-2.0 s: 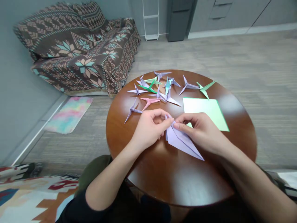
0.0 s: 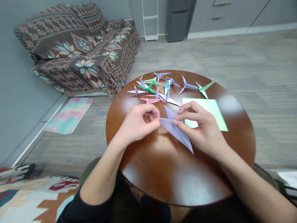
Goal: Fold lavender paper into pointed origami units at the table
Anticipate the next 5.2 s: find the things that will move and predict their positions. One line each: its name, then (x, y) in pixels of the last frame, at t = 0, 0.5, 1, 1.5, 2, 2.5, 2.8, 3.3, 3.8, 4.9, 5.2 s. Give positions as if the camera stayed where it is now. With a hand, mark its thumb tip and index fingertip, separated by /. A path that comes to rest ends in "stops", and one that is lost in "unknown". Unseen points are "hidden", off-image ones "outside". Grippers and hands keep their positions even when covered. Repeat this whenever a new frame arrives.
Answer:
partly folded lavender origami paper: (176, 128) (175, 125) (177, 124) (174, 126) (170, 123) (171, 125) (173, 127) (171, 124) (172, 129) (172, 123) (175, 130)
left hand: (157, 122)/(158, 122) (161, 115)/(159, 116) (163, 114)/(158, 116) (174, 119)/(170, 115) (171, 116)/(163, 114) (174, 117)/(173, 122) (176, 123)/(172, 127) (169, 121)/(166, 125) (170, 125)/(169, 128) (170, 118)/(164, 119) (173, 123)/(170, 126)
right hand: (175, 120)/(174, 124) (176, 118)/(176, 123) (176, 118)/(176, 121) (174, 119)/(176, 115) (181, 113)/(177, 115) (177, 118)/(176, 121) (176, 120)/(176, 123) (182, 117)/(183, 121) (176, 124)/(178, 129) (180, 120)/(180, 123) (176, 124)/(177, 129)

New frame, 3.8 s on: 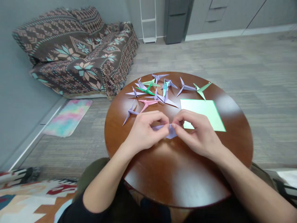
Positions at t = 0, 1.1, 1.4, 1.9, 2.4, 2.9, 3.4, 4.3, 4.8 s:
partly folded lavender origami paper: (170, 131) (170, 124) (173, 131) (171, 120) (176, 115) (168, 120) (168, 123) (172, 117) (166, 122)
left hand: (168, 126)/(167, 130) (168, 120)/(162, 121) (171, 125)/(168, 127) (165, 117)/(157, 115) (158, 116)/(159, 105) (165, 119)/(164, 120) (166, 118)/(161, 120) (155, 111)/(154, 114) (169, 128)/(168, 115)
right hand: (174, 126)/(176, 130) (178, 121)/(178, 125) (174, 126)/(175, 130) (176, 120)/(176, 118) (176, 115)/(181, 109) (176, 120)/(175, 123) (180, 121)/(180, 126) (181, 112)/(182, 117) (162, 137)/(167, 127)

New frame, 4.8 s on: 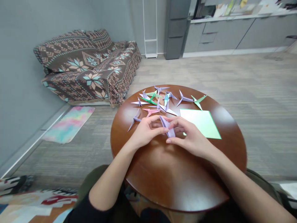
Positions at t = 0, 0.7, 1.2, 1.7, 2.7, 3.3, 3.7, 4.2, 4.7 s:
partly folded lavender origami paper: (169, 128) (171, 126) (169, 125) (170, 125) (166, 126) (164, 125) (167, 121) (171, 125) (168, 122)
left hand: (171, 133)/(170, 122) (172, 137)/(174, 130) (165, 127)/(171, 130) (169, 130)/(166, 132) (169, 126)/(164, 125) (165, 122)/(163, 124) (172, 128)/(168, 122) (173, 130)/(169, 128) (175, 135)/(166, 113)
right hand: (165, 140)/(170, 132) (174, 128)/(173, 131) (173, 132)/(171, 133) (176, 128)/(171, 130) (171, 133)/(172, 135) (176, 129)/(175, 131) (173, 129)/(174, 127) (177, 124)/(181, 129) (173, 126)/(173, 122)

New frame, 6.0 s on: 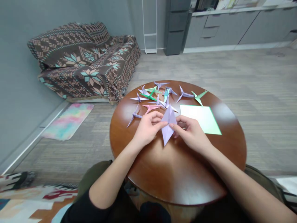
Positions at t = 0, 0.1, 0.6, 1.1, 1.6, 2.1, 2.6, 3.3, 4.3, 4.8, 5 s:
partly folded lavender origami paper: (168, 124) (169, 124) (174, 118) (166, 126) (165, 127) (167, 124) (169, 123) (168, 128) (175, 121) (162, 124) (154, 123)
left hand: (172, 124)/(165, 120) (173, 125)/(166, 121) (168, 114)/(167, 115) (168, 120)/(171, 117) (167, 120)/(171, 120) (170, 124)/(165, 121) (171, 124)/(164, 117) (170, 131)/(171, 125) (160, 121)/(159, 118) (161, 126)/(161, 122) (153, 123)/(154, 120)
right hand: (168, 124)/(171, 128) (169, 123)/(172, 128) (177, 120)/(178, 125) (170, 132)/(169, 129) (170, 130)/(168, 131) (172, 125)/(173, 129) (170, 124)/(177, 117) (170, 131)/(170, 133) (174, 120)/(177, 124) (162, 125)/(169, 123) (158, 117)/(164, 115)

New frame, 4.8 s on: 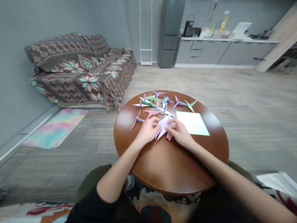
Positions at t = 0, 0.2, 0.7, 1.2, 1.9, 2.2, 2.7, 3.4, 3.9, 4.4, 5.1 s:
partly folded lavender origami paper: (163, 125) (156, 125) (156, 131) (158, 117) (159, 117) (158, 119) (160, 119) (157, 122) (159, 129) (162, 123) (158, 117)
left hand: (162, 127)/(162, 124) (155, 125)/(156, 122) (157, 124)/(152, 123) (161, 119)/(161, 121) (161, 122)/(155, 117) (162, 124)/(157, 122) (162, 123)/(155, 123) (155, 117)/(148, 115) (157, 118)/(154, 118) (161, 120)/(158, 119) (145, 110)/(151, 113)
right hand: (164, 126)/(169, 125) (160, 119)/(164, 119) (156, 129)/(159, 128) (162, 122)/(162, 124) (160, 121)/(164, 123) (160, 124)/(162, 126) (161, 122)/(161, 122) (159, 126)/(163, 127) (157, 130)/(163, 131) (159, 124)/(162, 125) (165, 118)/(167, 120)

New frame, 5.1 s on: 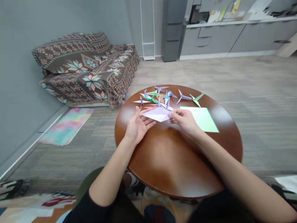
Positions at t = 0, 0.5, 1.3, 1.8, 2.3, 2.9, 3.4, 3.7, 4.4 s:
partly folded lavender origami paper: (159, 114) (152, 120) (153, 120) (146, 115) (151, 119) (159, 121) (159, 119) (160, 117) (162, 115)
left hand: (144, 107)/(152, 111) (163, 121)/(158, 120) (162, 125)/(158, 119) (156, 116)/(152, 114) (162, 122)/(157, 119) (162, 128)/(162, 122) (164, 125)/(164, 120) (162, 121)/(160, 123) (163, 124)/(162, 125)
right hand: (166, 115)/(169, 118) (161, 124)/(163, 126) (161, 124)/(163, 126) (164, 121)/(164, 123) (160, 125)/(162, 127) (163, 122)/(165, 123) (161, 123)/(165, 125) (161, 122)/(165, 125) (166, 114)/(167, 114)

